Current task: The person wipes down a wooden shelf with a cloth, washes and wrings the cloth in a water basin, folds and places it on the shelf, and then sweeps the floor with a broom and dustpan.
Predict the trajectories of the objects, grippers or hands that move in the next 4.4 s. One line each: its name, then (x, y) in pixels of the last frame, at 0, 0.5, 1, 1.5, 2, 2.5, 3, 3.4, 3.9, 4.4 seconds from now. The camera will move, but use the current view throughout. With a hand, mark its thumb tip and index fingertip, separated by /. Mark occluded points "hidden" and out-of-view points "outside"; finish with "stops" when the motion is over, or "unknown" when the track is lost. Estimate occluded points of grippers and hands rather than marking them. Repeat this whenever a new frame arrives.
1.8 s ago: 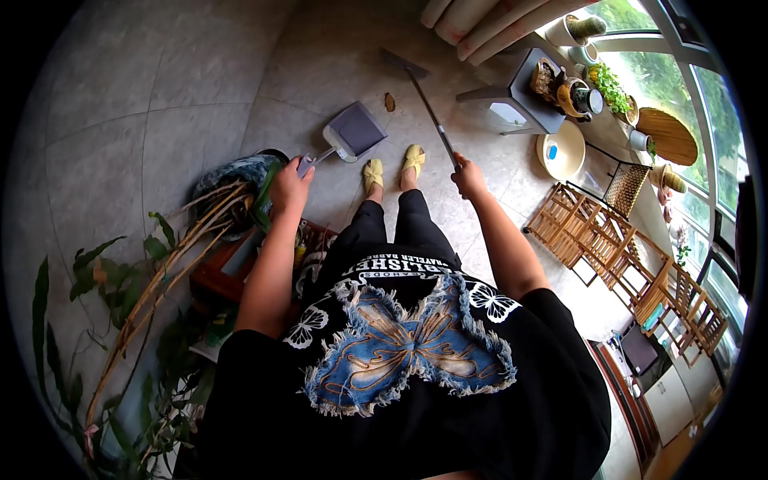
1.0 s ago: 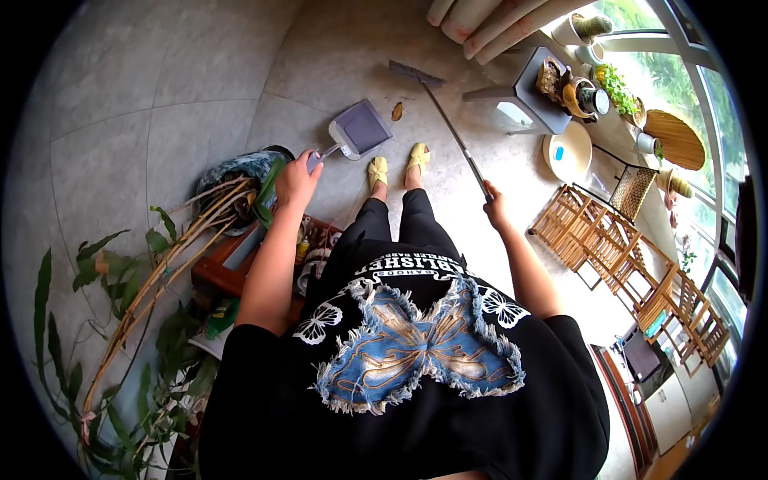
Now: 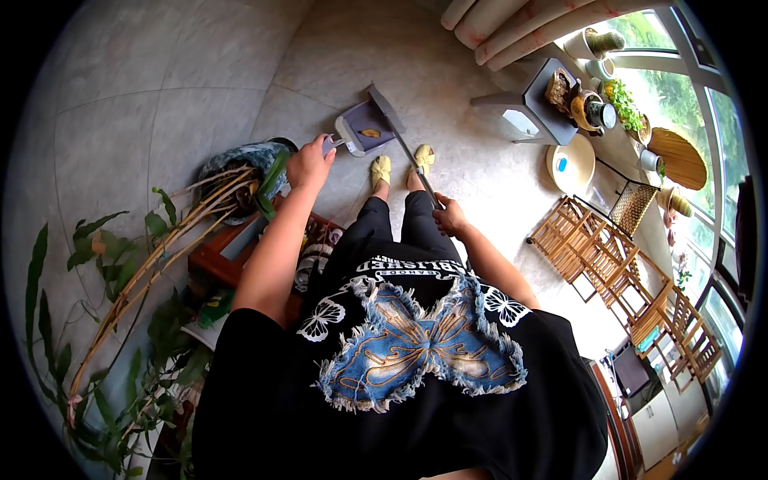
gray broom with metal handle: (408, 154) (417, 142) (431, 118) (388, 163) (386, 159) (407, 74) (472, 155) (495, 226) (525, 276) (578, 239)
purple long-handled dustpan: (364, 128) (353, 131) (346, 136) (339, 146) (342, 145) (366, 139) (412, 129) (451, 132) (486, 139) (478, 124)
dry yellow-brown leaf: (370, 133) (355, 137) (345, 140) (339, 150) (343, 151) (378, 141) (423, 135) (452, 135) (476, 137) (475, 131)
left hand: (332, 151)/(324, 139) (326, 160)/(318, 148) (308, 180)/(301, 172) (307, 175)/(298, 166) (305, 180)/(296, 170) (296, 185)/(285, 177) (318, 161)/(308, 150) (354, 122)/(346, 111) (386, 95)/(382, 81) (402, 78)/(393, 63)
right hand: (436, 216)/(435, 196) (446, 206)/(444, 183) (469, 188)/(468, 163) (425, 212)/(420, 193) (415, 213)/(413, 194) (433, 128)/(433, 133) (477, 216)/(476, 212) (478, 291)/(481, 288) (493, 336)/(498, 331) (559, 296)/(560, 288)

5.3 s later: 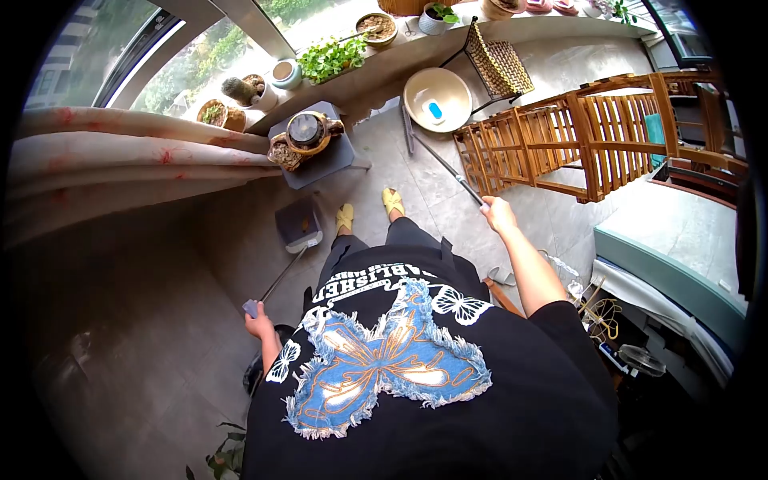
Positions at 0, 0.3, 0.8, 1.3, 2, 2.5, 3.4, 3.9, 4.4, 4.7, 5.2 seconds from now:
gray broom with metal handle: (443, 162) (418, 158) (375, 154) (426, 183) (399, 162) (411, 240) (412, 249) (417, 296) (372, 325) (321, 350) (336, 346)
purple long-handled dustpan: (300, 226) (310, 224) (313, 230) (295, 221) (309, 230) (310, 243) (326, 265) (369, 265) (366, 261) (356, 255) (356, 260)
dry yellow-brown leaf: (305, 224) (317, 220) (321, 226) (301, 218) (316, 225) (318, 242) (334, 265) (373, 268) (369, 265) (358, 261) (359, 265)
left hand: (259, 303)/(254, 302) (262, 312)/(257, 311) (252, 311)/(249, 310) (250, 301)/(245, 300) (242, 303)/(238, 301) (250, 288)/(244, 283) (257, 302)/(251, 294) (287, 286)/(283, 277) (288, 243)/(290, 231) (282, 234)/(285, 222) (281, 232)/(282, 220)
right hand: (482, 209)/(484, 196) (461, 207)/(459, 201) (402, 196)/(405, 189) (464, 233)/(468, 226) (422, 207)/(423, 202) (419, 292)/(420, 287) (407, 294)/(410, 289) (399, 365)/(407, 356) (320, 373)/(325, 365) (287, 377)/(285, 373) (332, 335)/(331, 336)

